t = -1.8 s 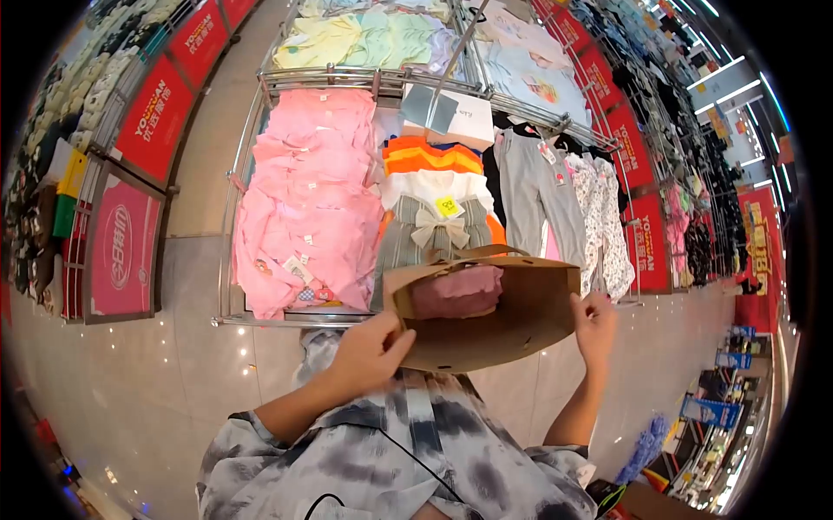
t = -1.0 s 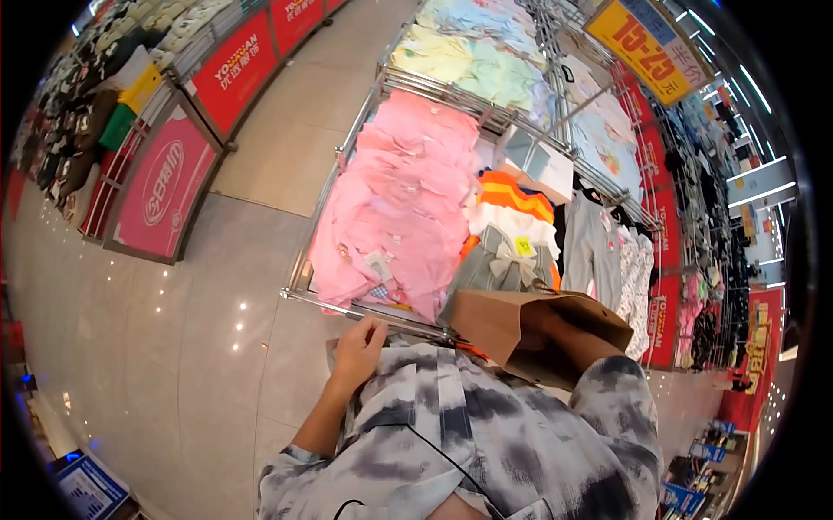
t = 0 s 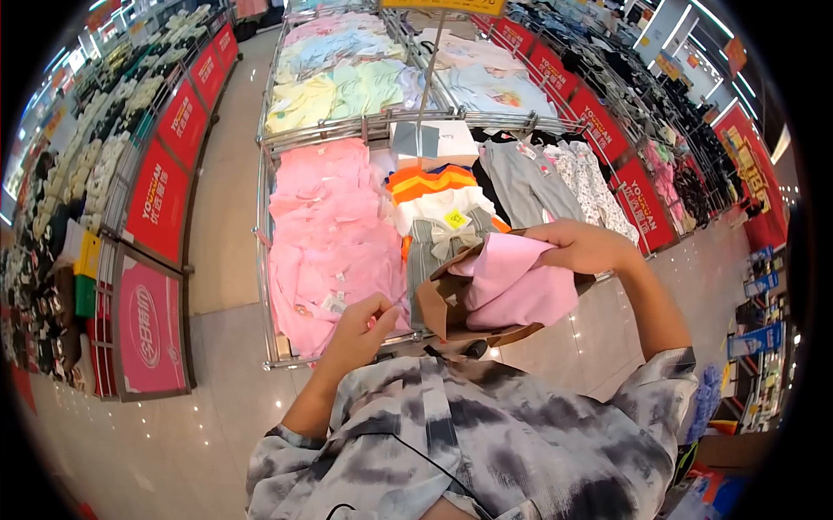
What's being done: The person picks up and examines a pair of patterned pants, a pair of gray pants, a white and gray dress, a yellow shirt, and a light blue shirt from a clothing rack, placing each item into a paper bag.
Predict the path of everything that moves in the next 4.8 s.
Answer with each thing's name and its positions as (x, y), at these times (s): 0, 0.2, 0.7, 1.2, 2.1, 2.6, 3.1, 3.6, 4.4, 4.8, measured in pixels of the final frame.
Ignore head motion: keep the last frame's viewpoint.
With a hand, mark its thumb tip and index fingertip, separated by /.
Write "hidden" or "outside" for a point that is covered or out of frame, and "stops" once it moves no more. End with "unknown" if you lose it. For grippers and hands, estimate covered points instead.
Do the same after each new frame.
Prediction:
pink printed T-shirt: (518, 282) (533, 270) (442, 152) (232, 237) (325, 228) (290, 244) (293, 295) (264, 328) (319, 315) (306, 453)
left hand: (394, 312)/(389, 319) (404, 296)/(402, 298) (344, 221)/(348, 181) (176, 162)/(191, 146) (323, 282)/(316, 226) (230, 262)/(245, 229) (231, 286)/(246, 264) (231, 287)/(236, 289) (228, 286)/(228, 283) (192, 427)/(176, 409)
right hand: (539, 263)/(520, 254) (566, 234)/(551, 233) (481, 10)/(429, 10) (328, 171)/(308, 138) (254, 120)/(246, 140) (333, 140)/(311, 154) (342, 210)/(338, 203) (305, 306)/(290, 279) (376, 228)/(372, 214) (381, 284)/(363, 267)

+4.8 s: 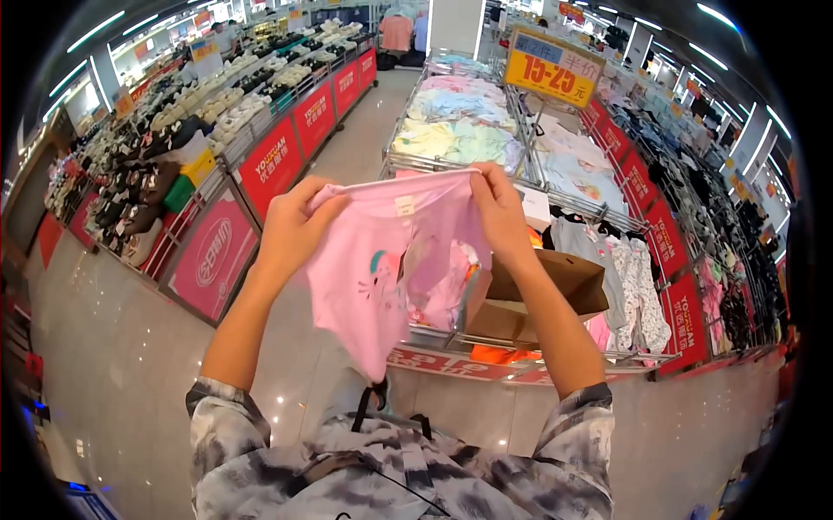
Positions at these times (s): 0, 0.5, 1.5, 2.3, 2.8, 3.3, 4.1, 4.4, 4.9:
pink printed T-shirt: (384, 266) (387, 257) (393, 245) (410, 217) (403, 254) (407, 255) (408, 261) (407, 262) (407, 271)
left hand: (343, 198)/(335, 191) (308, 173)/(303, 162) (346, 180)/(352, 177) (359, 183)/(354, 180) (384, 187)/(383, 183) (385, 259)/(392, 247) (364, 287)/(368, 281) (360, 294)/(364, 289) (361, 321)/(364, 320)
right hand: (474, 177)/(467, 174) (421, 188)/(434, 172) (430, 172)/(434, 169) (453, 188)/(456, 185) (452, 200)/(451, 198) (422, 259)/(440, 252) (422, 292)/(437, 282) (424, 297)/(434, 291) (415, 309)/(423, 297)

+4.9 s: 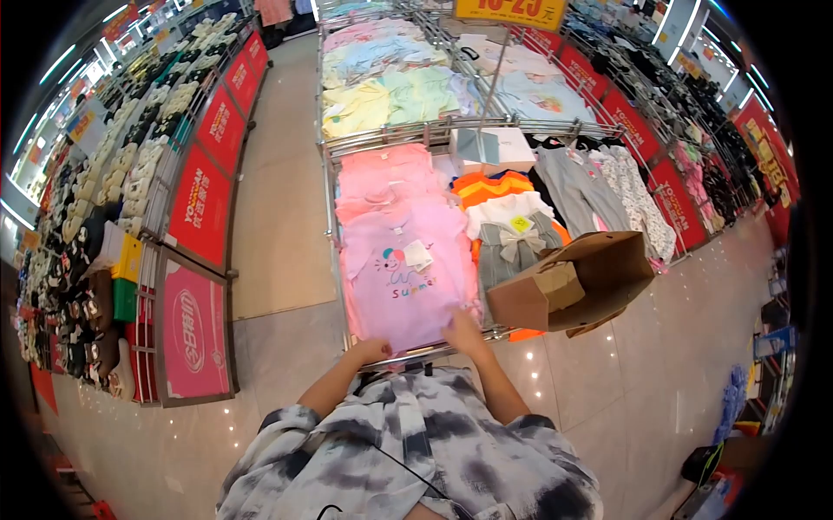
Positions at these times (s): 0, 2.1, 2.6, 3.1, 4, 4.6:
brown paper bag: (570, 283) (380, 229) (375, 202) (390, 139) (376, 96) (380, 106)
left hand: (386, 358)/(388, 354) (253, 411)/(253, 414) (246, 321)/(251, 324) (248, 214)/(249, 221) (320, 80)/(322, 83) (326, 93)/(327, 96)
right hand: (444, 330)/(446, 312) (368, 167)/(407, 177) (362, 154)/(385, 160) (382, 87)/(392, 96) (384, 49)/(387, 58) (342, 34)/(353, 37)

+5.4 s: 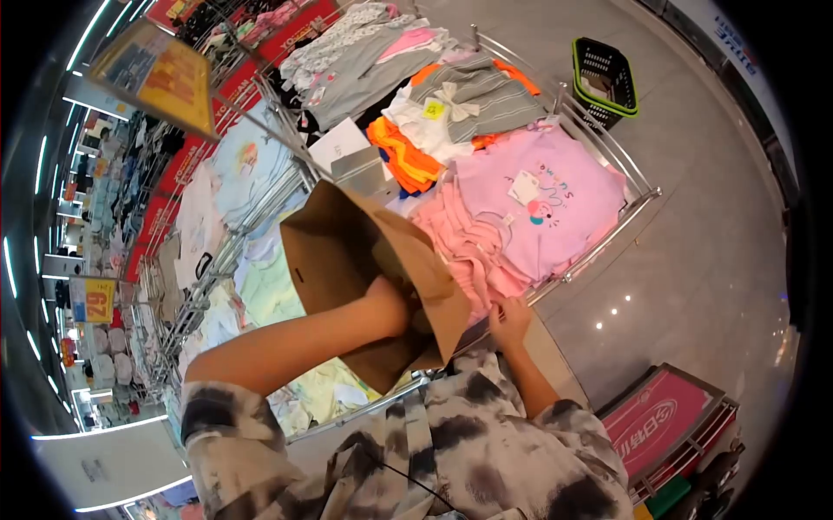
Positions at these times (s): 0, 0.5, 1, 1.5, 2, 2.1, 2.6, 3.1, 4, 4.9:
yellow printed T-shirt: hidden hidden hidden hidden (417, 306) (414, 291) (89, 255) (302, 364) (296, 376) (278, 403)
left hand: (415, 311)/(424, 292) (422, 278)/(431, 260) (420, 286)/(431, 269) (424, 291)/(436, 274) (403, 288)/(415, 267) (380, 273)/(390, 258) (80, 324)/(81, 299) (321, 380)/(324, 379) (268, 379)/(264, 378) (302, 446)/(301, 439)
right hand: (497, 305)/(497, 302) (500, 313)/(500, 309) (502, 315)/(502, 311) (503, 314)/(503, 312) (501, 315)/(502, 315) (500, 315)/(500, 314) (496, 315)/(496, 314) (492, 313)/(492, 309) (420, 369)/(420, 357) (307, 401)/(313, 393)

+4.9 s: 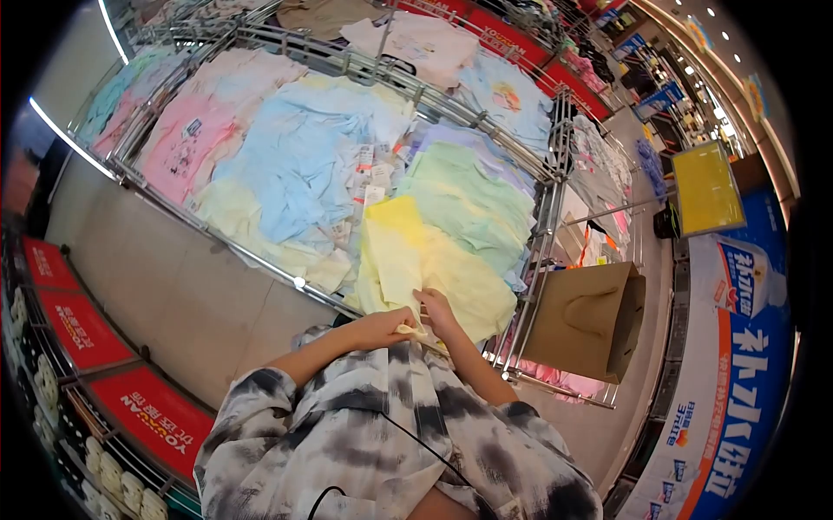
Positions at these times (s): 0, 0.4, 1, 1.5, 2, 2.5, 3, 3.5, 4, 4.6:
yellow printed T-shirt: (394, 260) (400, 263) (415, 262) (398, 272) (396, 269) (392, 282) (378, 303) (436, 291) (455, 288) (476, 254)
left hand: (411, 337)/(408, 327) (409, 346)/(402, 339) (396, 319)/(382, 312) (364, 350)/(364, 336) (339, 271)/(343, 264) (431, 179)/(447, 183) (453, 209)/(493, 222) (365, 286)/(388, 284) (372, 237)/(377, 236) (431, 143)/(422, 101)
right hand: (415, 292)/(415, 289) (390, 311)/(393, 294) (527, 289)/(519, 299) (403, 339)/(402, 325) (425, 316)/(431, 317) (416, 435)/(375, 402) (455, 285)/(455, 256) (538, 281)/(524, 259) (537, 297)/(539, 275) (611, 270)/(621, 281)

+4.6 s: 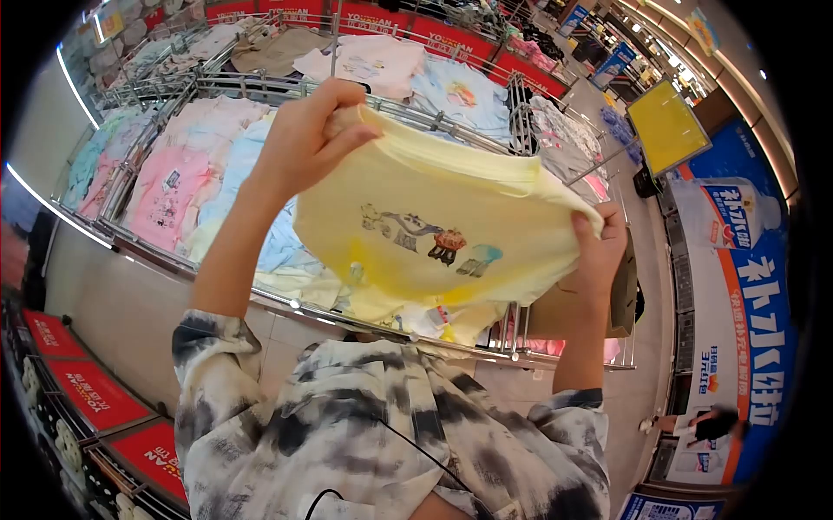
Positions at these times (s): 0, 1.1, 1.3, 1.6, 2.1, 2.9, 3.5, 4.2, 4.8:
yellow printed T-shirt: (436, 221) (357, 197) (351, 187) (368, 178) (428, 154) (446, 118) (459, 156) (466, 156) (449, 188)
left hand: (372, 133)/(358, 101) (379, 76)/(377, 59) (341, 48)/(339, 28) (297, 71)/(286, 51) (315, 64)/(316, 54) (294, 5)/(300, 5) (280, 31)/(288, 31) (280, 18)/(291, 20) (292, 76)/(302, 85)
right hand: (574, 211)/(588, 219) (418, 212)/(391, 197) (420, 191)/(403, 188) (513, 131)/(503, 138) (611, 80)/(604, 75) (639, 80)/(633, 73) (635, 125)/(631, 127) (656, 139)/(642, 134) (631, 161)/(620, 168)

